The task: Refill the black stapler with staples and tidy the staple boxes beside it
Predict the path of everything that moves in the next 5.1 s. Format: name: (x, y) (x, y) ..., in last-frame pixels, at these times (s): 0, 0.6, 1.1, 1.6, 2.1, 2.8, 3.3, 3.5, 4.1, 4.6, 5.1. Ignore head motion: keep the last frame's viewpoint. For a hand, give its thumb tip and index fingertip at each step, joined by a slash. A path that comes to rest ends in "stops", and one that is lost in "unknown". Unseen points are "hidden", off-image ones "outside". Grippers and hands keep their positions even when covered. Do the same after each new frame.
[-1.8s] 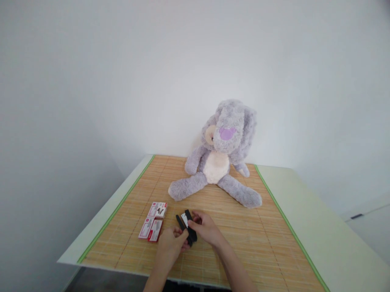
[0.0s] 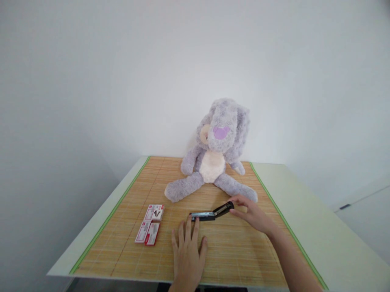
red and white staple box: (152, 234) (152, 234) (153, 231) (211, 239) (210, 240) (211, 239) (200, 240) (199, 240) (211, 240) (210, 241) (208, 244)
left hand: (200, 238)/(199, 219) (199, 233)/(198, 215) (163, 247)/(162, 231) (200, 255)/(213, 252) (206, 250)/(207, 236) (197, 249)/(197, 237) (197, 249)/(198, 237) (197, 250)/(197, 236) (199, 249)/(200, 235) (208, 251)/(208, 236) (193, 220)/(191, 210)
right hand: (232, 209)/(229, 204) (238, 217)/(234, 209) (246, 234)/(242, 225) (224, 238)/(219, 237) (220, 236)/(218, 243) (225, 249)/(218, 233) (208, 239)/(205, 241) (210, 237)/(208, 239) (225, 249)/(218, 234) (220, 249)/(214, 243) (209, 241)/(204, 239)

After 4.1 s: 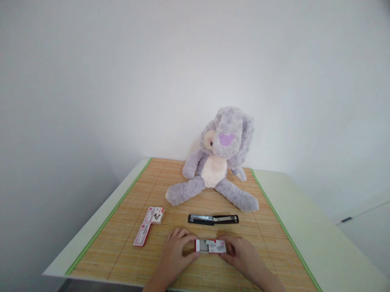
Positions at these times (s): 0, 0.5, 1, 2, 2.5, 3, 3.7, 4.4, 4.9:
black stapler: (213, 220) (213, 220) (214, 220) (220, 231) (220, 231) (219, 232) (221, 231) (201, 232) (216, 229)
silver strip of staples: (210, 243) (210, 243) (206, 244) (204, 231) (204, 232) (202, 232) hidden hidden hidden
left hand: (199, 255)/(200, 241) (208, 258)/(208, 242) (193, 225)/(192, 214) (203, 240)/(204, 228) (203, 240)/(204, 229) (204, 240)/(203, 230) (203, 240)/(203, 229) (204, 240)/(203, 230) (195, 237)/(199, 224)
right hand: (225, 256)/(218, 241) (220, 257)/(214, 249) (209, 247)/(203, 245) (207, 233)/(204, 232) (206, 234)/(201, 232) (209, 240)/(208, 236) (242, 231)/(238, 226) (204, 236)/(204, 233) (222, 235)/(222, 232)

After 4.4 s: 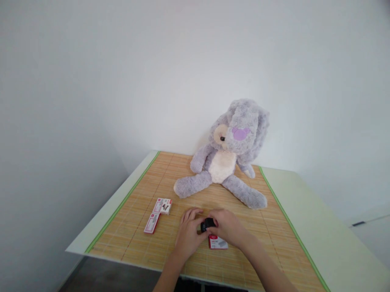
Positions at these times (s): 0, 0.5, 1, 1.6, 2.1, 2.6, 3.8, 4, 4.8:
black stapler: (208, 225) (223, 223) (231, 224) (229, 225) (216, 225) (221, 226) stops
red and white staple box: (218, 243) (218, 243) (218, 243) (204, 234) (208, 230) (212, 231) (210, 231) (210, 231) hidden
pink-bordered staple box: (158, 205) (158, 205) (158, 205) (158, 205) (158, 205) (158, 205) (156, 199) (187, 212) (211, 229)
left hand: (210, 232)/(210, 222) (203, 228)/(206, 217) (220, 246)/(223, 236) (204, 248)/(204, 224) (209, 244)/(210, 222) (212, 245)/(215, 222) (161, 203)/(155, 197) (188, 218)/(184, 202) (210, 229)/(211, 226)
right hand: (212, 228)/(211, 226) (229, 228)/(228, 226) (235, 233)/(239, 236) (231, 241)/(233, 226) (216, 243)/(218, 226) (219, 243)/(222, 228) (220, 244)/(225, 223) (220, 243)/(224, 223) (219, 243)/(221, 228)

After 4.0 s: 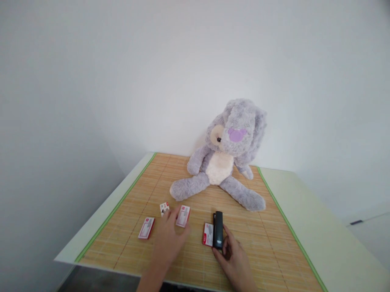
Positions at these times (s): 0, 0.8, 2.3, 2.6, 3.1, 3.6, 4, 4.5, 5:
pink-bordered staple box: (183, 216) (208, 233) (210, 233) (210, 233) hidden hidden hidden hidden hidden
pink-bordered staple box: (146, 228) (146, 228) (185, 231) (205, 228) (208, 233) stops
small white box with black picture: (164, 208) (164, 208) (164, 208) (164, 208) (164, 208) (164, 208) (166, 210) (187, 213) (207, 215)
left hand: (184, 222)/(180, 206) (207, 234)/(208, 230) (189, 237)/(185, 222) (209, 235)/(204, 219) (205, 228)/(208, 227) (207, 231)/(211, 229) (173, 214)/(172, 213) (186, 207)/(186, 208) (206, 211)/(206, 210)
right hand: (217, 248)/(222, 226) (216, 248)/(218, 231) (214, 246)/(219, 229) (216, 247)/(219, 229) (215, 247)/(218, 233) (215, 247)/(217, 234) (215, 247)/(219, 230) (214, 247)/(217, 231) (214, 247)/(215, 236)

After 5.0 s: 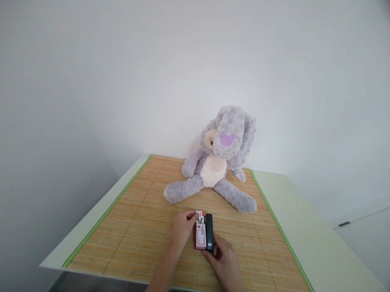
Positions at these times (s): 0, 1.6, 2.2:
black stapler: (209, 233) (237, 234) (260, 237)
pink-bordered staple box: (200, 237) (231, 234) (254, 238)
small white box with black picture: (200, 217) (227, 221) (247, 223)
left hand: (199, 213)/(200, 213) (232, 237)/(224, 220) (257, 244)/(245, 224)
right hand: (206, 250)/(207, 239) (237, 253)/(236, 245) (262, 258)/(260, 252)

